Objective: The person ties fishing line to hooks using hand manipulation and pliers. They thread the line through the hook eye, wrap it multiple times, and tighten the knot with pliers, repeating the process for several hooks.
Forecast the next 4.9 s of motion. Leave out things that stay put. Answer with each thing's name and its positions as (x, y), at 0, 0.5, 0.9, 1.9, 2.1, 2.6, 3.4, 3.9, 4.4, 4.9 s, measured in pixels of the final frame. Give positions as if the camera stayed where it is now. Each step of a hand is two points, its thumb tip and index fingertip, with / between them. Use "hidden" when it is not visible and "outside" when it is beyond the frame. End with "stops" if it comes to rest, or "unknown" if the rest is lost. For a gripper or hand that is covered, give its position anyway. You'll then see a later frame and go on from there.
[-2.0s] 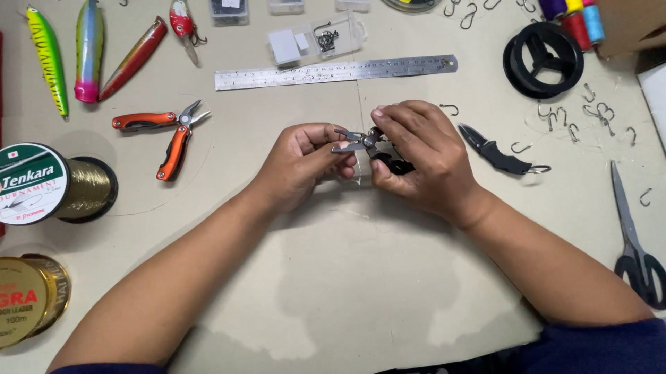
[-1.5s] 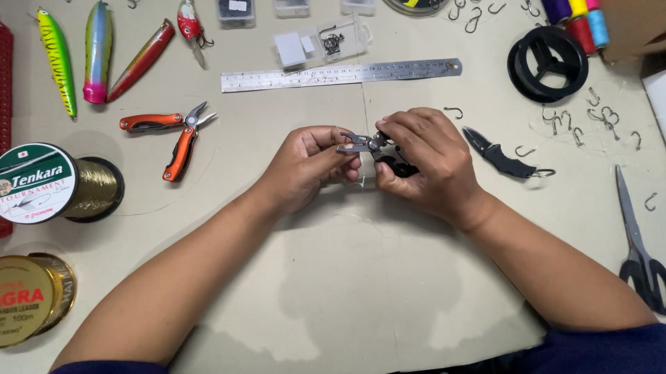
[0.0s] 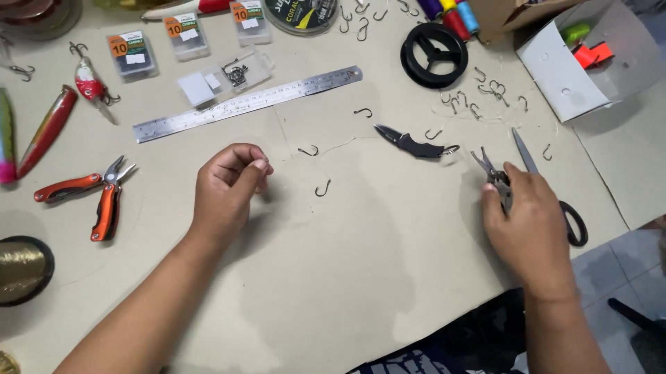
clear fishing line: (338, 145) (331, 149) (303, 173) (340, 172) (344, 169) (348, 169) (310, 161) (282, 153) (298, 153) (288, 160)
dark fishing hook: hidden hidden hidden hidden hidden hidden (290, 161) (278, 159) (274, 167) (271, 174)
left hand: (260, 162)/(262, 164) (265, 168)/(266, 172) (272, 181)/(273, 177) (227, 63)/(235, 71) (222, 64)/(236, 73) (222, 66)/(229, 72) (270, 158)/(278, 153) (265, 153)/(268, 147) (255, 149)/(259, 138) (261, 156)/(267, 144)
right hand: (491, 185)/(509, 159) (370, 174)/(369, 158) (315, 157)/(320, 170) (339, 258)/(324, 259) (343, 254)/(328, 257) (349, 250)/(333, 253) (312, 153)/(306, 138) (291, 152)/(282, 140) (302, 149)/(301, 144) (297, 156)/(298, 152)

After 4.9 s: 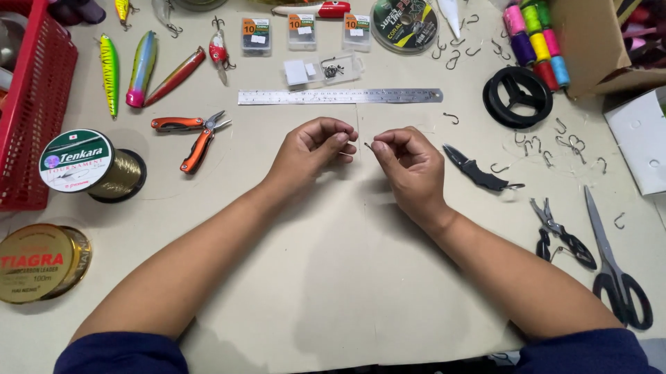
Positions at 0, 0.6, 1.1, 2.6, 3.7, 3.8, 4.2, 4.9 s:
clear fishing line: (368, 143) (365, 144) (362, 148) (365, 146) (378, 128) (378, 126) (361, 147) (361, 151)
dark fishing hook: (347, 154) (355, 141) (357, 143) (352, 156) (361, 152) (361, 149) (361, 149) hidden
left hand: (345, 135)/(351, 128) (348, 143)/(352, 129) (353, 151)/(354, 127) (351, 160)/(359, 142) (335, 131)/(336, 119) (341, 139)/(339, 117) (360, 151)/(374, 160) (358, 150)/(374, 155)
right hand: (377, 142)/(378, 139) (375, 142)/(375, 140) (371, 147)/(370, 144) (359, 154)/(358, 148) (368, 143)/(363, 140) (369, 141)/(365, 138) (365, 148)/(361, 143) (366, 155)/(363, 149)

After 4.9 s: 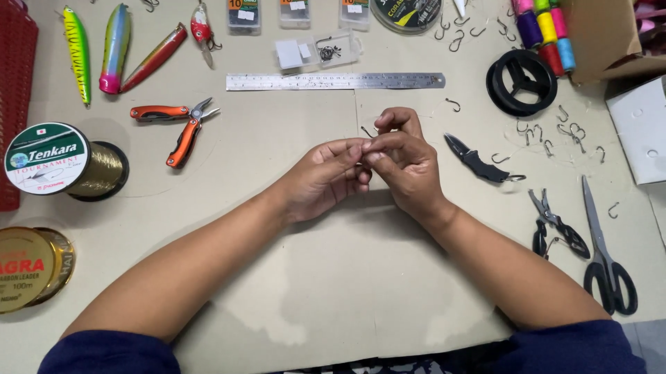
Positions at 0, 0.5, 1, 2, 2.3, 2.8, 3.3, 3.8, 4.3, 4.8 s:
left hand: (361, 147)/(377, 152) (363, 155)/(371, 154) (353, 140)/(360, 135) (353, 139)/(359, 135) (349, 135)/(356, 132) (349, 135)/(354, 132) (351, 136)/(354, 130) (356, 141)/(359, 134) (359, 154)/(363, 153) (357, 161)/(355, 134)
right hand: (370, 153)/(367, 147) (373, 152)/(369, 147) (381, 148)/(377, 142) (377, 150)/(377, 132) (373, 146)/(376, 136) (371, 144)/(374, 135) (375, 141)/(376, 135) (370, 145)/(368, 138) (364, 161)/(369, 120) (359, 166)/(355, 149)

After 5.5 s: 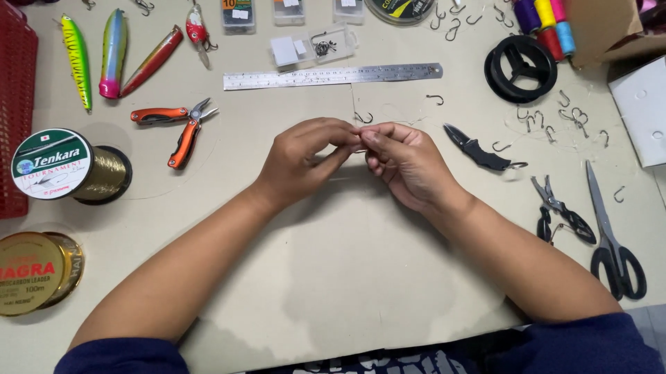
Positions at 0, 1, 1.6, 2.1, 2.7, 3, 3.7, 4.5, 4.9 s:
clear fishing line: (360, 134) (361, 128) (358, 130) (354, 133) (348, 121) (346, 120) (345, 124) (355, 111) (352, 122)
dark fishing hook: (359, 150) (358, 142) (356, 148) (353, 148) (338, 118) (340, 119) (342, 123) (336, 115) (338, 118)
left hand: (355, 145)/(359, 140) (359, 147)/(359, 123) (352, 135)/(355, 129) (348, 136)/(350, 131) (332, 118)/(336, 117) (334, 120)/(338, 119) (336, 122)/(340, 120) (330, 117)/(333, 116) (332, 118)/(336, 118)
right hand: (367, 134)/(361, 132) (366, 128)/(363, 132) (362, 128)/(358, 132) (359, 134)/(354, 133) (359, 123)/(356, 115) (351, 130)/(351, 121) (350, 128)/(349, 124) (374, 103)/(374, 93) (361, 122)/(368, 120)

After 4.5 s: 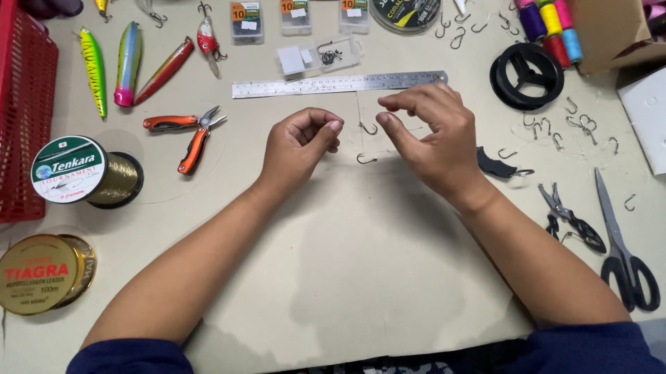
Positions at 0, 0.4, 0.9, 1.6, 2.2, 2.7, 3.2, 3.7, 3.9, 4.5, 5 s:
clear fishing line: (361, 121) (358, 131) (357, 129) (354, 133) (352, 133) (354, 131) (355, 138) (351, 135) (354, 137) (354, 131) (364, 126)
dark fishing hook: (342, 124) (344, 127) (346, 127) stops
right hand: (379, 113)/(379, 103) (367, 131)/(374, 129) (369, 128)/(380, 104) (358, 133)/(358, 129) (354, 144)/(355, 133) (360, 141)/(362, 140) (357, 144)/(359, 143) (353, 148)/(353, 136) (358, 142)/(357, 139) (362, 130)/(357, 129) (383, 120)/(380, 125)

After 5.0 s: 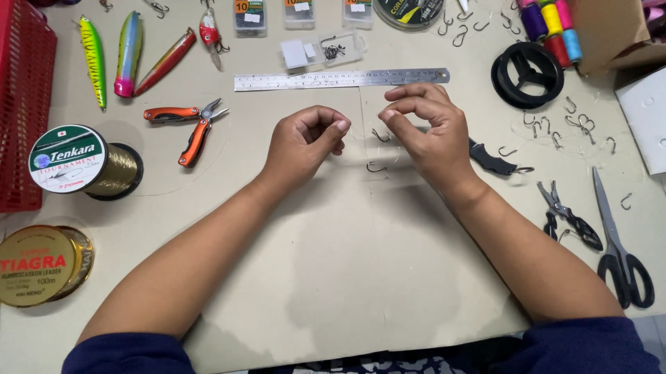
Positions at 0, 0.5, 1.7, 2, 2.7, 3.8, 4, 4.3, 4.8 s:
clear fishing line: (367, 118) (371, 112) (358, 135) (362, 137) (358, 137) (363, 137) (363, 132) stops
dark fishing hook: (350, 124) (346, 121) (354, 134) (350, 139) (356, 136) (351, 129) (347, 120) stops
left hand: (343, 124)/(347, 126) (341, 122)/(344, 126) (351, 139)/(355, 127) (359, 140)/(362, 117) (351, 142)/(355, 136) (345, 130)/(349, 124) (341, 125)/(345, 123) stops
right hand: (386, 112)/(384, 117) (402, 96)/(394, 78) (361, 135)/(360, 138) (366, 131)/(363, 135) (365, 130)/(362, 140) (367, 125)/(368, 109) (391, 112)/(394, 92) (363, 134)/(368, 110) (373, 130)/(368, 107)

